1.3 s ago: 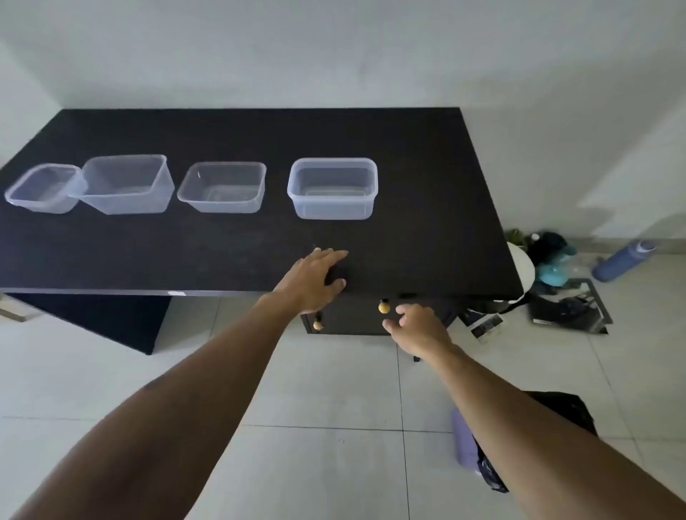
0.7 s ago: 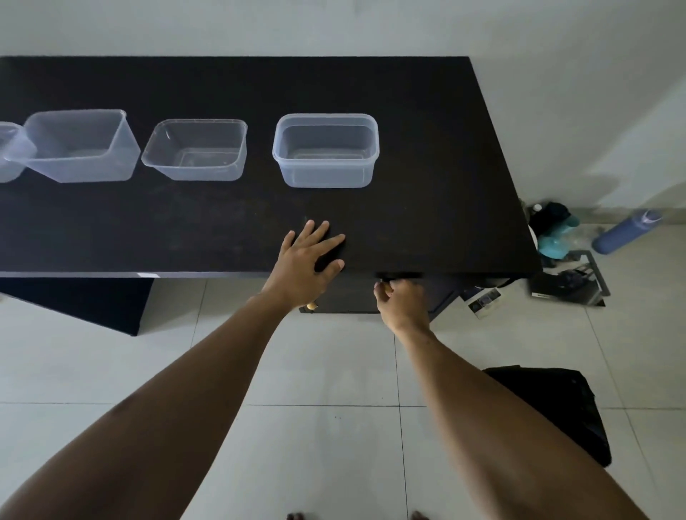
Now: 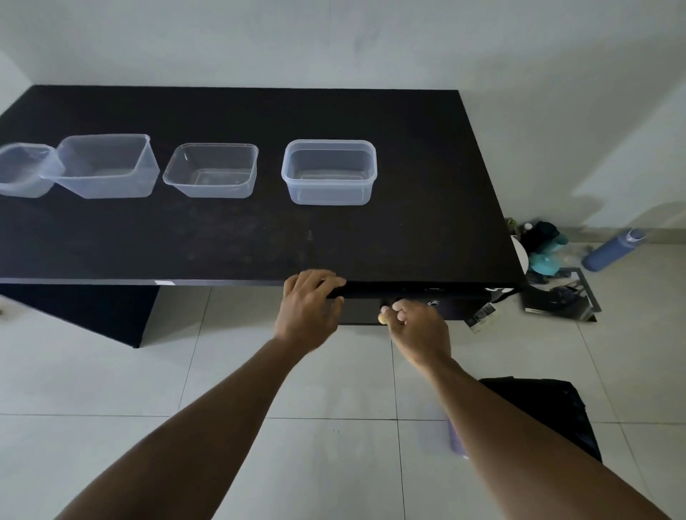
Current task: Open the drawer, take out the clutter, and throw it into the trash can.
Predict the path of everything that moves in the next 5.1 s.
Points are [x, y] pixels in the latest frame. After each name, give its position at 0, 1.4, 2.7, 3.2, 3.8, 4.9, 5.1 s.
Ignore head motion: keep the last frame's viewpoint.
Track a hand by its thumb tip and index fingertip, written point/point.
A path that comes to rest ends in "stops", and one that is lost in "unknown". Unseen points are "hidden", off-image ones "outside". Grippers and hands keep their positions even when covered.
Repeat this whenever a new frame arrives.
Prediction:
black drawer with wooden knob: [386, 301] [384, 300] [388, 319] [389, 330] [390, 353] [391, 372] [391, 368]
large bunch of purple and clear wrappers: hidden hidden [383, 314] [383, 314] [383, 314] [383, 314] [387, 384]
small bunch of purple and white wrappers: hidden hidden [348, 324] [348, 324] [348, 324] [348, 324] [356, 397]
left hand: [337, 300]/[340, 283] [347, 313]/[335, 285] [343, 343]/[340, 329] [346, 366]/[344, 349] [344, 411]/[349, 391] [354, 448]/[348, 432] [345, 422]/[347, 400]
right hand: [389, 308]/[393, 318] [408, 308]/[416, 292] [416, 342]/[424, 331] [414, 365]/[420, 350] [417, 411]/[423, 392] [412, 442]/[420, 420] [408, 419]/[413, 400]

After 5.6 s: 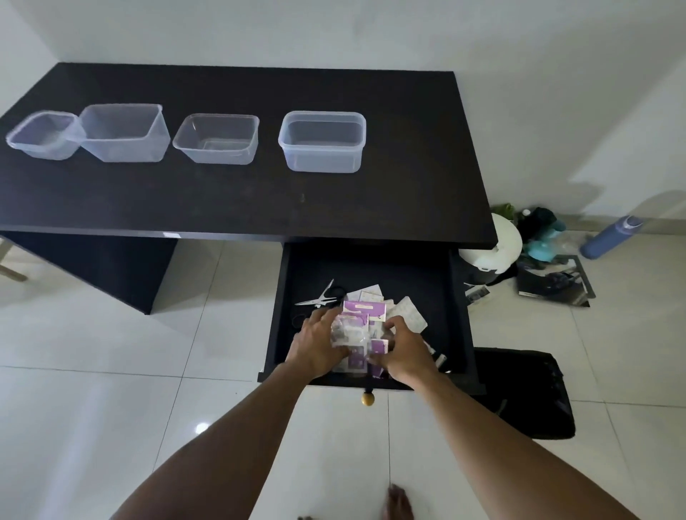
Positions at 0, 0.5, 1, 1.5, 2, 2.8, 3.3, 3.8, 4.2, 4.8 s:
large bunch of purple and clear wrappers: [367, 330] [360, 325] [364, 333] [380, 330] [397, 309] [415, 287] [416, 283] [416, 281] [419, 281] [414, 292]
small bunch of purple and white wrappers: [345, 330] [342, 322] [343, 316] [346, 321] [340, 319] [346, 333] [328, 332] [335, 342] [332, 316] [328, 302]
left hand: [351, 351]/[341, 307] [347, 352]/[343, 304] [349, 326]/[337, 297] [349, 335]/[343, 323] [325, 318]/[329, 292] [342, 338]/[347, 321] [321, 343]/[324, 331] [322, 348]/[322, 345] [327, 332]/[332, 324] [332, 317]/[330, 303]
right hand: [366, 358]/[382, 332] [360, 345]/[372, 314] [367, 342]/[372, 317] [394, 332]/[388, 315] [411, 318]/[412, 304] [426, 294]/[430, 282] [426, 292]/[429, 279] [428, 291]/[431, 279] [430, 291]/[434, 277] [426, 302]/[433, 274]

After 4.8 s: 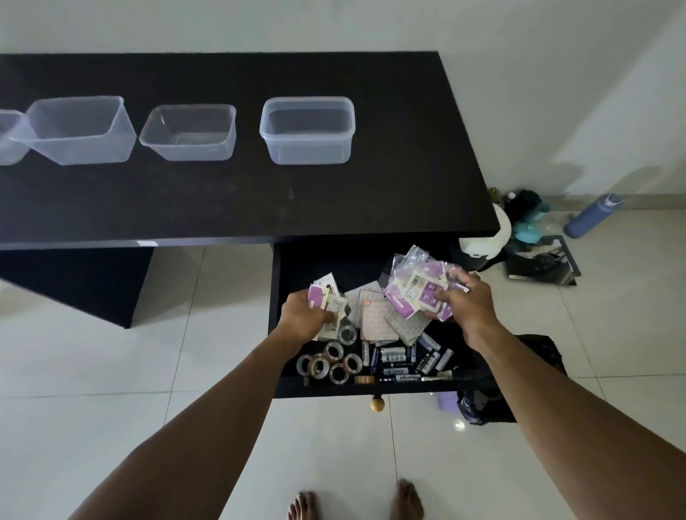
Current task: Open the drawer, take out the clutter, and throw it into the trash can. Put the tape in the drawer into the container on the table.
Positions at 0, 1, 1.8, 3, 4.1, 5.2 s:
large bunch of purple and clear wrappers: [418, 285] [548, 299] [569, 359] [538, 376] hidden hidden
small bunch of purple and white wrappers: [327, 303] [475, 295] [521, 357] [524, 366] hidden hidden
left hand: [333, 319]/[329, 304] [470, 320]/[485, 264] [531, 371]/[518, 343] [538, 375]/[519, 357] [341, 312]/[338, 304] [312, 357]/[319, 345]
right hand: [432, 296]/[438, 266] [561, 322]/[566, 279] [590, 377]/[577, 348] [560, 384]/[559, 369] [443, 304]/[434, 292] [386, 328]/[379, 319]

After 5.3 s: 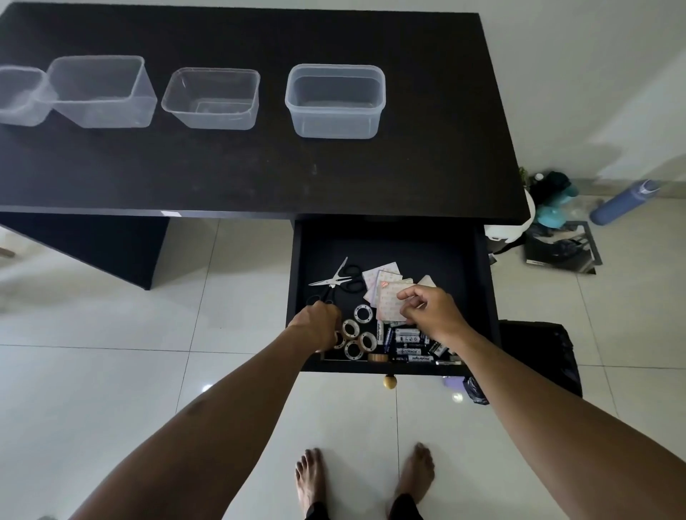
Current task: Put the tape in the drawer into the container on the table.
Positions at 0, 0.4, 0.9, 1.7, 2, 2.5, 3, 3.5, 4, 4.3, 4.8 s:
orange and white tape rolls: [336, 341] [336, 341] [337, 340] hidden hidden [319, 289] [313, 293] [314, 276] [136, 228] outside outside
orange and white tape rolls: [368, 341] [368, 341] [368, 341] [368, 341] [368, 340] [359, 313] [360, 312] [374, 279] [236, 201] outside outside
left hand: [329, 333]/[337, 324] [344, 339]/[335, 332] [336, 337]/[336, 326] [331, 336]/[331, 325] [329, 329]/[333, 322] [328, 306]/[327, 281] [323, 309]/[320, 284] [330, 290]/[323, 267] [161, 241]/[146, 208] outside outside
right hand: [406, 312]/[399, 302] [414, 307]/[408, 297] [412, 312]/[405, 301] [370, 342]/[367, 330] [366, 341]/[366, 330] [369, 321]/[349, 311] [366, 317]/[343, 303] [371, 295]/[369, 276] [224, 232]/[220, 203] outside outside

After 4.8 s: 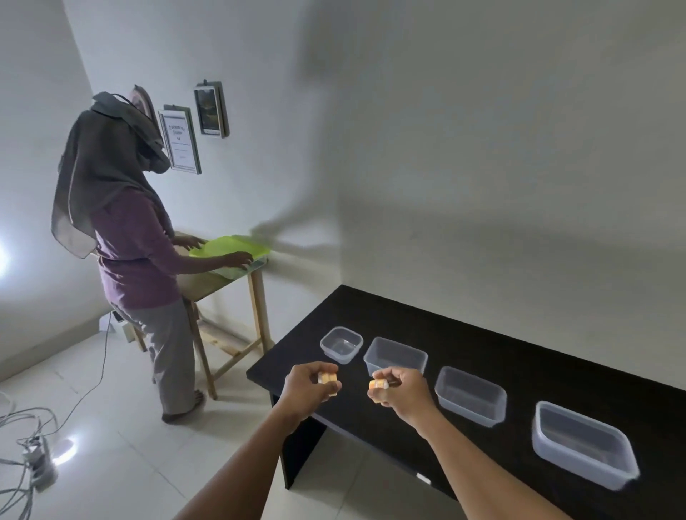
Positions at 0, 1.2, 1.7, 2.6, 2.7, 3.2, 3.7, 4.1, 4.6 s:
orange and white tape rolls: [327, 377] [339, 340] stops
orange and white tape rolls: [378, 385] [350, 342] stops
left hand: [341, 384]/[339, 372] [339, 339]/[342, 332] [340, 331]/[343, 325] [440, 459]/[434, 456] [468, 499]/[465, 497] outside outside outside outside
right hand: [371, 394]/[374, 381] [345, 339]/[346, 332] [346, 335]/[347, 326] [503, 473]/[502, 469] outside/[538, 519] outside outside outside outside

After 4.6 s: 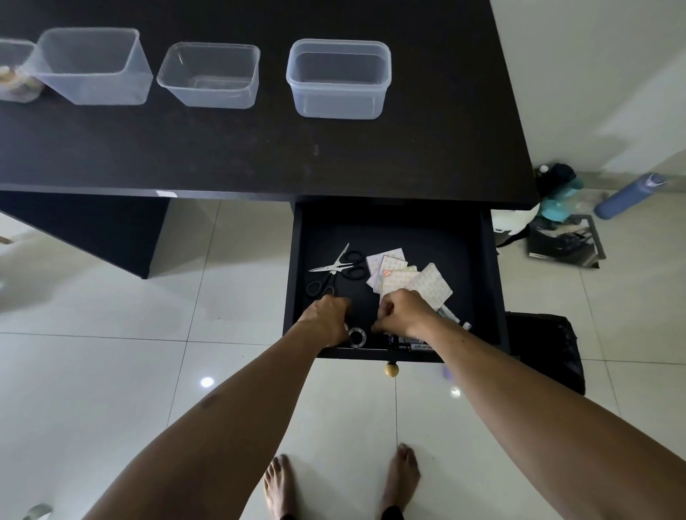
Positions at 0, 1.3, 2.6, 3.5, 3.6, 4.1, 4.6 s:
orange patterned tape rolls: [346, 328] hidden [344, 306] [324, 287] [310, 281] [35, 191] outside
orange patterned tape rolls: [378, 327] [386, 327] hidden [384, 305] [375, 294] [120, 204] outside
left hand: [343, 327]/[346, 317] [362, 337]/[352, 317] [352, 321]/[341, 306] [339, 302]/[334, 281] [324, 300]/[315, 281] [14, 209]/[3, 179] outside
right hand: [376, 329]/[383, 324] [378, 338]/[383, 324] [373, 331]/[372, 318] [372, 307]/[377, 295] [362, 295]/[368, 282] [97, 236]/[98, 205] outside

